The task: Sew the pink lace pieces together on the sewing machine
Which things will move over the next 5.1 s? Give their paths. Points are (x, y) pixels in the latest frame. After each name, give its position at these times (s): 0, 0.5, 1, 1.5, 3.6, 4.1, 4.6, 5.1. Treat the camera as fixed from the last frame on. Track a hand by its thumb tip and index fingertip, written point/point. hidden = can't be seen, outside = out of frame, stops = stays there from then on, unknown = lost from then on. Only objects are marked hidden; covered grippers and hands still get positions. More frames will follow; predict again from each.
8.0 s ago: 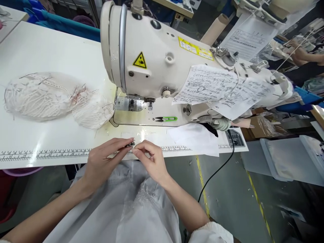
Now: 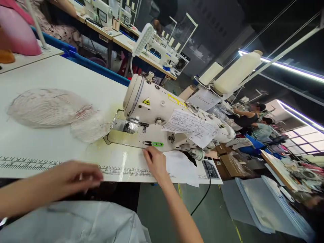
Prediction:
white cloth piece: (181, 167) (174, 165) (185, 168) (180, 163) (186, 165) stops
left hand: (103, 182)/(100, 186) (156, 158)/(157, 153) (157, 159)/(160, 160) (142, 167)/(144, 166) (121, 121)/(117, 126) (120, 120)/(116, 125) (126, 129)/(128, 129) (117, 118)/(115, 123)
right hand: (145, 149)/(143, 155) (176, 157)/(172, 157) (173, 163)/(168, 159) (188, 162)/(186, 158) unknown

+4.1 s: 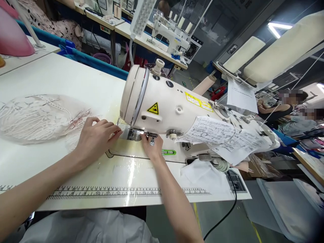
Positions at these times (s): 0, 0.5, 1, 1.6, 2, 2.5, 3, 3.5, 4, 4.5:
small pale pink lace piece: (74, 138) (74, 138) (74, 138) (74, 138) (74, 138) (74, 138) (94, 135) (105, 169) (112, 157) (117, 146)
green thread snips: (168, 153) (168, 153) (161, 149) hidden hidden hidden hidden hidden hidden hidden
left hand: (122, 129)/(119, 133) (130, 137)/(133, 137) (119, 124)/(118, 129) unknown
right hand: (144, 133)/(144, 142) (137, 132)/(136, 139) (171, 154)/(161, 150) (142, 135)/(137, 133) (149, 140)/(148, 144) unknown

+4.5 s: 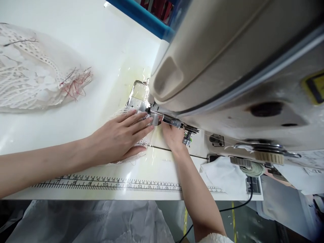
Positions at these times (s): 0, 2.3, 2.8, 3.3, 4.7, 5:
small pale pink lace piece: (129, 136) (132, 134) (129, 135) (133, 129) (136, 122) (136, 121)
green thread snips: hidden (191, 142) (176, 132) (188, 139) stops
left hand: (147, 147)/(154, 127) (148, 143)/(156, 127) (115, 186)/(123, 162) (126, 148)/(130, 140) (136, 144)/(146, 130) (138, 144)/(147, 130)

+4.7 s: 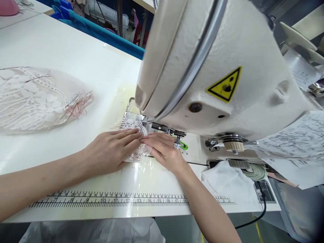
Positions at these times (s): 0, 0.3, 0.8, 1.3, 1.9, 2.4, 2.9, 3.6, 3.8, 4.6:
small pale pink lace piece: (132, 133) (132, 132) (127, 129) (128, 127) (128, 125) (126, 122) (126, 120) (130, 118) (129, 117) (128, 115)
left hand: (133, 155)/(142, 141) (135, 154)/(143, 140) (126, 147)/(134, 138) (123, 144)/(136, 137) (122, 143)/(137, 130) (133, 148)/(142, 135) (136, 145)/(142, 132) (126, 140)/(138, 134) (125, 139)/(137, 133) (128, 141)/(139, 132)
right hand: (146, 144)/(139, 142) (146, 142)/(139, 141) (137, 146)/(131, 147) (138, 144)/(132, 143) (144, 140)/(136, 142) (149, 139)/(141, 138) (150, 136)/(143, 135) (143, 139)/(136, 140) (142, 139)/(136, 142) (145, 140)/(139, 141)

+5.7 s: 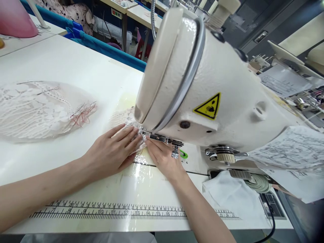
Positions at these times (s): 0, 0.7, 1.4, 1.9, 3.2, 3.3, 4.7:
small pale pink lace piece: (126, 123) (125, 122) (125, 120) (123, 119) (120, 120) (120, 119) (131, 117)
green thread snips: (182, 154) (182, 154) (182, 154) (182, 154) (182, 154) (182, 154) (171, 148)
left hand: (137, 150)/(141, 140) (128, 148)/(135, 143) (131, 153)/(138, 141) (136, 152)/(141, 141) (134, 150)/(141, 142) (135, 150)/(142, 141) (122, 100)/(119, 98)
right hand: (151, 144)/(145, 141) (145, 147)/(139, 146) (144, 150)/(137, 149) (151, 148)/(141, 146) (156, 145)/(146, 140) (154, 146)/(144, 140) (182, 156)/(177, 149)

